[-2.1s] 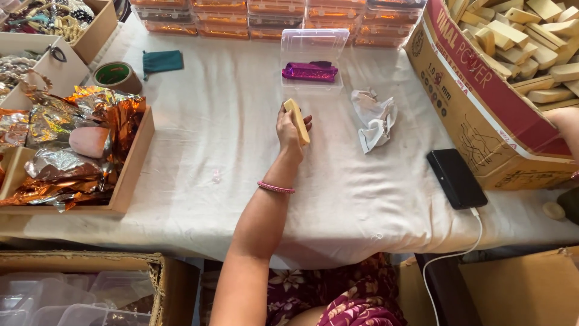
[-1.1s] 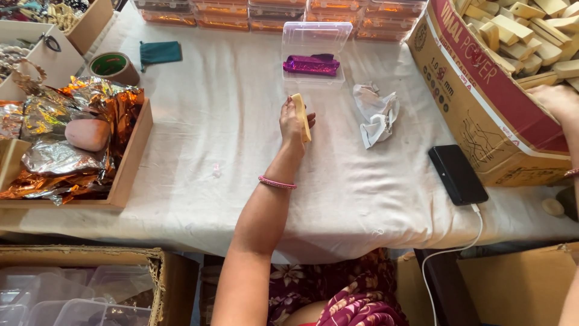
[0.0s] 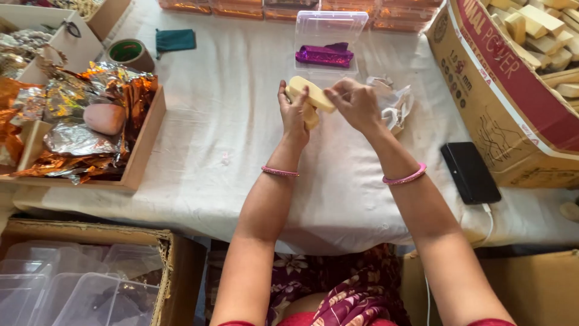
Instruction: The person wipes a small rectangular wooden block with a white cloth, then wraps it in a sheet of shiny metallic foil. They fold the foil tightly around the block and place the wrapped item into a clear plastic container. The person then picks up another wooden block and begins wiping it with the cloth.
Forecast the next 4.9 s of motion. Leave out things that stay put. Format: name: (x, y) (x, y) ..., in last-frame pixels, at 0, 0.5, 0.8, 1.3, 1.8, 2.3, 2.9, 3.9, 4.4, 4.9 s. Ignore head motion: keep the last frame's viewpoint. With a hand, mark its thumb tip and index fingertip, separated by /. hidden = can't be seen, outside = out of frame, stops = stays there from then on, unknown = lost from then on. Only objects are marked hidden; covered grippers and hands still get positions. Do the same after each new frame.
pale wooden block: (310, 93) (292, 105) (318, 109) (328, 95) (322, 98) (319, 111) (303, 99) (316, 123) (309, 122) (308, 89)
white wiping cloth: (393, 105) (329, 97) (331, 94) (330, 99) (341, 76) (336, 85) (319, 102) (332, 91) (313, 98) (306, 107)
left hand: (305, 88)/(284, 81) (286, 92)/(268, 78) (301, 88)/(329, 86) (305, 92)/(326, 90) (318, 80)/(334, 79) (317, 92)/(333, 100) (295, 87)/(311, 88) (315, 95)/(328, 101) (308, 90)/(321, 84) (297, 90)/(305, 81)
right hand: (324, 94)/(329, 92) (341, 103)/(336, 99) (319, 118)/(316, 111) (324, 117)/(319, 108) (341, 82)/(343, 78) (329, 103)/(329, 82) (315, 105)/(319, 98) (325, 103)/(329, 84) (303, 118)/(303, 96) (284, 142)/(278, 119)

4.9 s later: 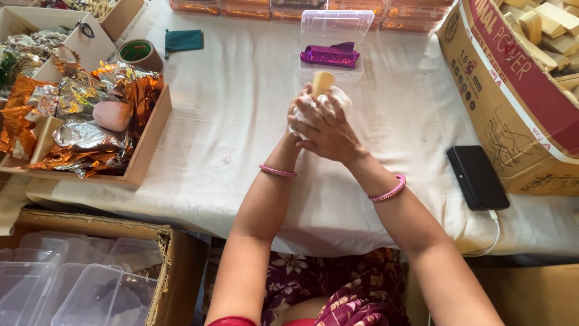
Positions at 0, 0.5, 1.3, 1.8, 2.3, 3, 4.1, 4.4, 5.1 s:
pale wooden block: (321, 89) (318, 95) (304, 98) (332, 96) (336, 102) (334, 101) (330, 115) (329, 118) (317, 110)
white wiping cloth: (318, 107) (324, 98) (325, 115) (353, 83) (363, 80) (373, 76) (328, 98) (328, 95) (329, 82)
left hand: (310, 89)/(319, 80) (308, 88)/(317, 78) (299, 83)/(296, 80) (337, 96)/(338, 87) (339, 96)/(342, 91) (338, 94)/(337, 82) (340, 114)/(343, 98) (327, 100)/(333, 94) (314, 92)/(325, 90)
right hand: (296, 141)/(290, 118) (321, 117)/(319, 95) (322, 122)/(320, 108) (350, 87)/(352, 73) (356, 86)/(358, 73) (365, 89)/(368, 72) (315, 126)/(328, 97) (337, 104)/(340, 94) (358, 91)/(354, 76)

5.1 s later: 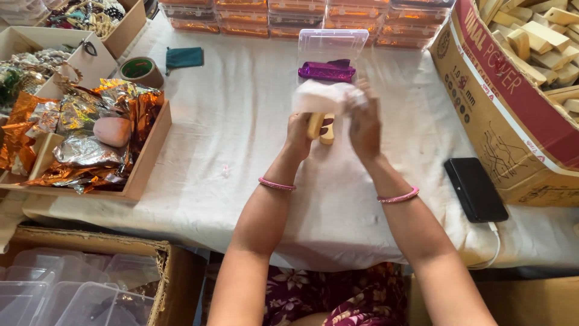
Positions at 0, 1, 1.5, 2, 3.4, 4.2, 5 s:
pale wooden block: (327, 129) (327, 129) (329, 123) (330, 119) (338, 129) (335, 123) (326, 113)
pale wooden block: (315, 123) (334, 136) (326, 137) (311, 117) hidden hidden hidden
white wiping cloth: (326, 97) (352, 112) (337, 108) (331, 131) (354, 114) (351, 105) (351, 104)
left hand: (311, 106)/(322, 104) (341, 118)/(348, 114) (329, 109)/(338, 102) (309, 113)/(306, 113) (338, 112)/(349, 109) (333, 114)/(343, 107) (321, 104)/(323, 93)
right hand: (354, 105)/(350, 91) (345, 112)/(347, 104) (330, 121)/(330, 101) (313, 135)/(328, 109) (354, 104)/(355, 93) (349, 103)/(348, 92) (342, 111)/(346, 98)

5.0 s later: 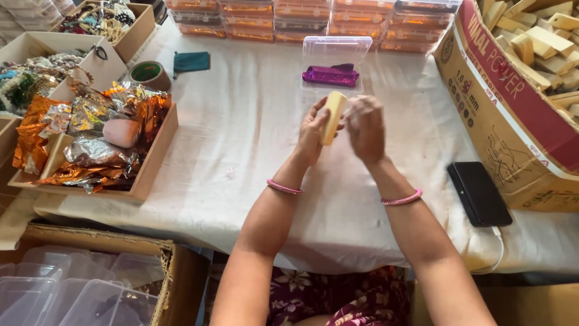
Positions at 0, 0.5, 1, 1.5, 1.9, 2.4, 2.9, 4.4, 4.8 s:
pale wooden block: (332, 118) (333, 127) (333, 130) (331, 131) (333, 127) (330, 124) (310, 121) (330, 137) (332, 138)
pale wooden block: hidden hidden hidden (313, 146) (310, 149) (323, 120) (296, 106) (328, 130) (328, 129)
white wiping cloth: (356, 109) (372, 107) (351, 123) (348, 130) (338, 131) (341, 126) (314, 134) (340, 118) (343, 122)
left hand: (327, 109)/(329, 98) (332, 120)/(335, 109) (331, 119)/(338, 116) (328, 114)/(324, 111) (328, 141)/(321, 125) (333, 121)/(323, 105) (290, 106)/(288, 96) (337, 145)/(324, 101) (334, 147)/(320, 95)
right hand: (347, 116)/(352, 103) (368, 105)/(370, 98) (353, 110)/(349, 102) (338, 115)/(340, 112) (325, 131)/(339, 116) (335, 123)/(340, 114) (314, 147)/(320, 129) (334, 127)/(338, 107) (339, 126)/(343, 119)

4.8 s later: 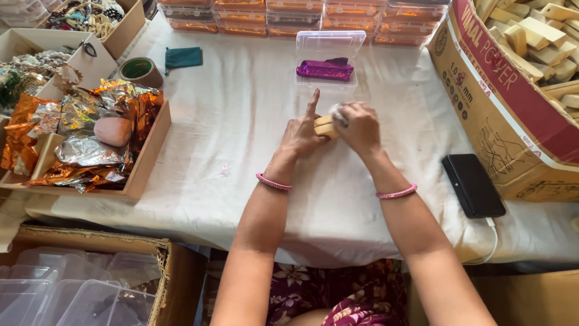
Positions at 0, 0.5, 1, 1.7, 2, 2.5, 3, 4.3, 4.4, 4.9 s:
pale wooden block: (327, 130) (328, 126) (323, 133) (328, 135) (327, 126) (327, 128) (329, 132) (336, 121) (338, 120) (347, 114)
pale wooden block: (324, 121) (324, 117) (315, 130) (320, 121) (322, 117) (323, 121) (324, 124) hidden hidden hidden
white wiping cloth: (338, 114) (344, 117) (329, 103) (335, 107) (344, 111) (341, 112) (344, 117) (343, 106) (345, 106) (357, 101)
left hand: (330, 140)/(315, 87) (336, 133)/(313, 89) (317, 110)/(326, 100) (328, 133)/(325, 108) (325, 136)/(302, 91) (325, 141)/(312, 93) (327, 144)/(310, 93) (335, 125)/(338, 93) (334, 126)/(340, 94) (344, 122)/(349, 93)
right hand: (335, 119)/(338, 111) (343, 120)/(340, 107) (328, 122)/(321, 107) (335, 118)/(334, 102) (345, 119)/(347, 107) (338, 119)/(341, 108) (339, 120)/(346, 109) (342, 106)/(343, 101) (343, 105)/(344, 100) (358, 104)/(355, 91)

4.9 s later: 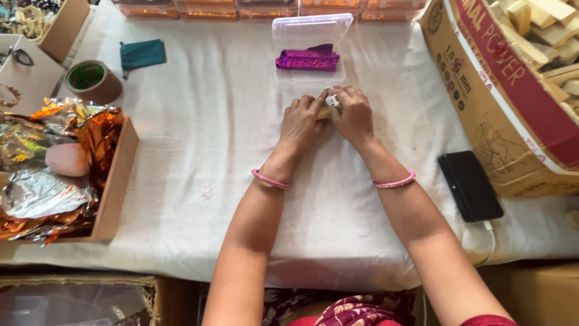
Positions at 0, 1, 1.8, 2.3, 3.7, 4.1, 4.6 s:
pale wooden block: (324, 114) (320, 103) (315, 73) (310, 70) (307, 70) (312, 83) (322, 71)
pale wooden block: hidden (319, 98) (304, 69) (300, 69) (297, 69) (302, 85) (313, 70)
white wiping cloth: (333, 101) (334, 86) (296, 99) (298, 98) (298, 95) (331, 94) (312, 89)
left hand: (321, 122)/(325, 92) (321, 110)/(321, 82) (292, 76)/(309, 76) (285, 78)/(310, 73) (291, 77)/(311, 72) (278, 80)/(311, 75) (304, 82)/(324, 77)
right hand: (334, 104)/(331, 90) (336, 88)/(339, 79) (295, 115)/(285, 95) (295, 118)/(285, 88) (305, 109)/(300, 85) (327, 103)/(316, 89) (316, 105)/(324, 71)

